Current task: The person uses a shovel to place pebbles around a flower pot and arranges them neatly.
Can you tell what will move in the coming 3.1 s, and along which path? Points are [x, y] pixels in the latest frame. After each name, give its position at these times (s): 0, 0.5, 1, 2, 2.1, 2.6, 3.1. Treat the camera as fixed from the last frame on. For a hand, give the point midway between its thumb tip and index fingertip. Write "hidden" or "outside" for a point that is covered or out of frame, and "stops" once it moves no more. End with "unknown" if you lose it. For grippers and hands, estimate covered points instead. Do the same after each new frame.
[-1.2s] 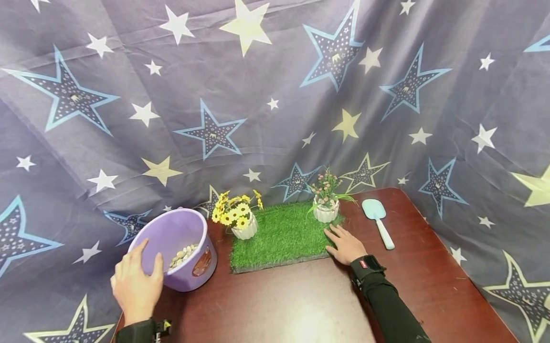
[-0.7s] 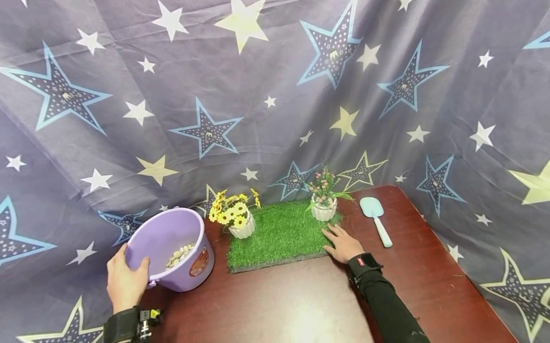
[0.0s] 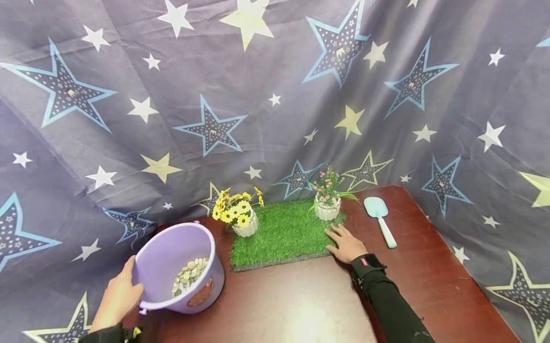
purple plastic bucket: [178, 268] [217, 296] [295, 277] [300, 274] stops
light blue shovel: [378, 214] [378, 214] [378, 214] [378, 212] [377, 211] [381, 207] [386, 182]
left hand: [127, 268] [176, 278] [247, 254] [253, 252] stops
right hand: [315, 237] [316, 237] [316, 237] [371, 218] [371, 222] [375, 221] [383, 198]

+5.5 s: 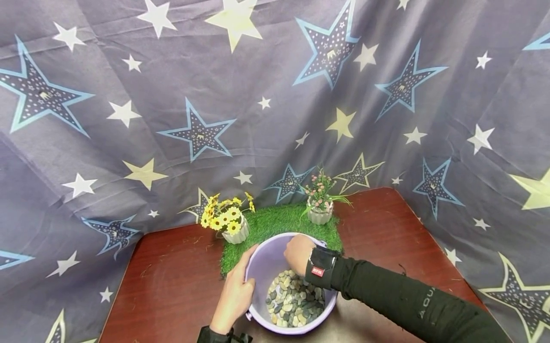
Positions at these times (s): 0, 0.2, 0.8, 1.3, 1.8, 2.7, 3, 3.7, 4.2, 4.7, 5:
light blue shovel: hidden [299, 278] [289, 283] [286, 287] [281, 287] [280, 285] [279, 283] [279, 280] [280, 277] [286, 266] [300, 252]
small bunch of pebbles: hidden hidden hidden hidden hidden [268, 291] [268, 291] [266, 287] [265, 284] [268, 273] [283, 256]

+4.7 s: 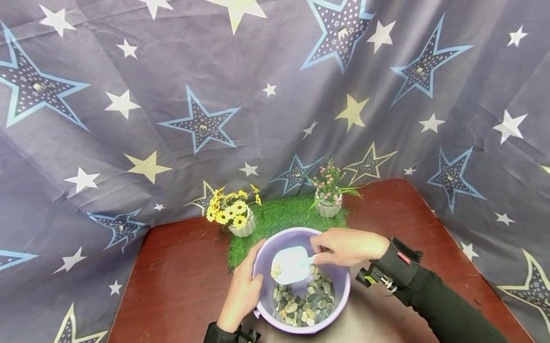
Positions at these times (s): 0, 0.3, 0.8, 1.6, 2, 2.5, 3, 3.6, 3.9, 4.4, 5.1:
light blue shovel: [294, 264] [309, 250] [337, 224] [360, 224] [352, 224] [351, 221] [350, 220] [353, 225] [353, 226] [354, 222] [348, 227]
small bunch of pebbles: [276, 271] [291, 254] [317, 226] [347, 220] [342, 221] [342, 219] [340, 219] stops
right hand: [309, 258] [327, 248] [354, 230] [365, 233] [354, 230] [352, 226] [352, 224] [354, 230] [354, 232] [356, 225] [351, 231]

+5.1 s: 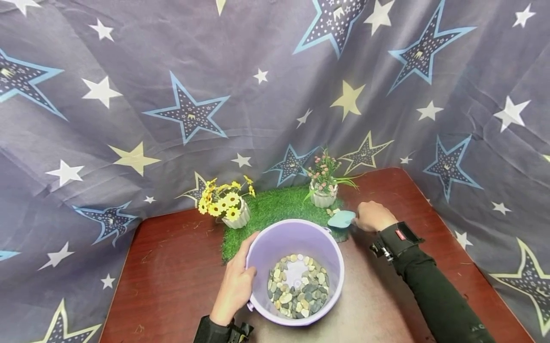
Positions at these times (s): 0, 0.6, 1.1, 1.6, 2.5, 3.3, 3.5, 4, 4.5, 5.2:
purple plastic bucket: [295, 272] [295, 272] [295, 272] [303, 282] [301, 286] [302, 286] [301, 286] [299, 285] [294, 283] [252, 279]
light blue shovel: [343, 219] [345, 217] [327, 218] [312, 254] [301, 259] [302, 265] [301, 266] [303, 261] [302, 260] [329, 223]
small bunch of pebbles: hidden hidden hidden hidden hidden [289, 269] [287, 267] [288, 265] [284, 263] [312, 222]
left hand: [245, 249] [245, 249] [245, 248] [252, 248] [271, 259] [271, 260] [269, 259] [258, 257] [243, 255] [201, 267]
right hand: [346, 223] [347, 222] [342, 226] [321, 255] [306, 260] [309, 272] [311, 273] [316, 271] [315, 268] [340, 236]

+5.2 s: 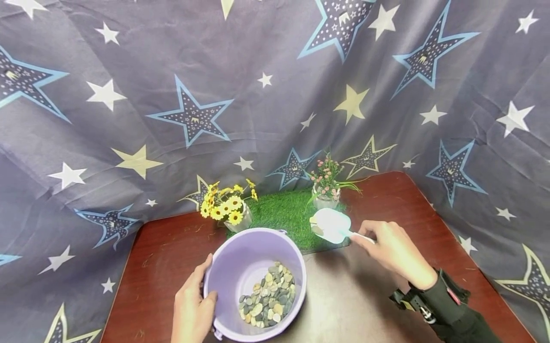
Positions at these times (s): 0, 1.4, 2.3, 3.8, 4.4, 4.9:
purple plastic bucket: [255, 284] [242, 285] stops
light blue shovel: [333, 227] [325, 225] [329, 224] [324, 223] stops
right hand: [344, 240] [326, 236] [330, 233] [327, 229] stops

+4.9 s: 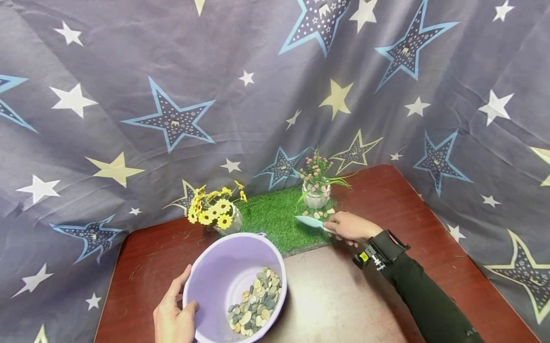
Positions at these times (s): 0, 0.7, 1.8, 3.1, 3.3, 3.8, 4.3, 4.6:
purple plastic bucket: [235, 289] [287, 289] [288, 292] [289, 293] [290, 293] [292, 295] [291, 295] [286, 293]
light blue shovel: [312, 222] [281, 261] [285, 274] [291, 270] [289, 275] [288, 274] [286, 269] [285, 266]
left hand: [184, 283] [240, 266] [245, 266] [259, 270] [260, 269] [261, 271] [253, 271] [236, 269]
right hand: [316, 230] [291, 260] [292, 277] [298, 271] [297, 279] [294, 279] [295, 278] [298, 275]

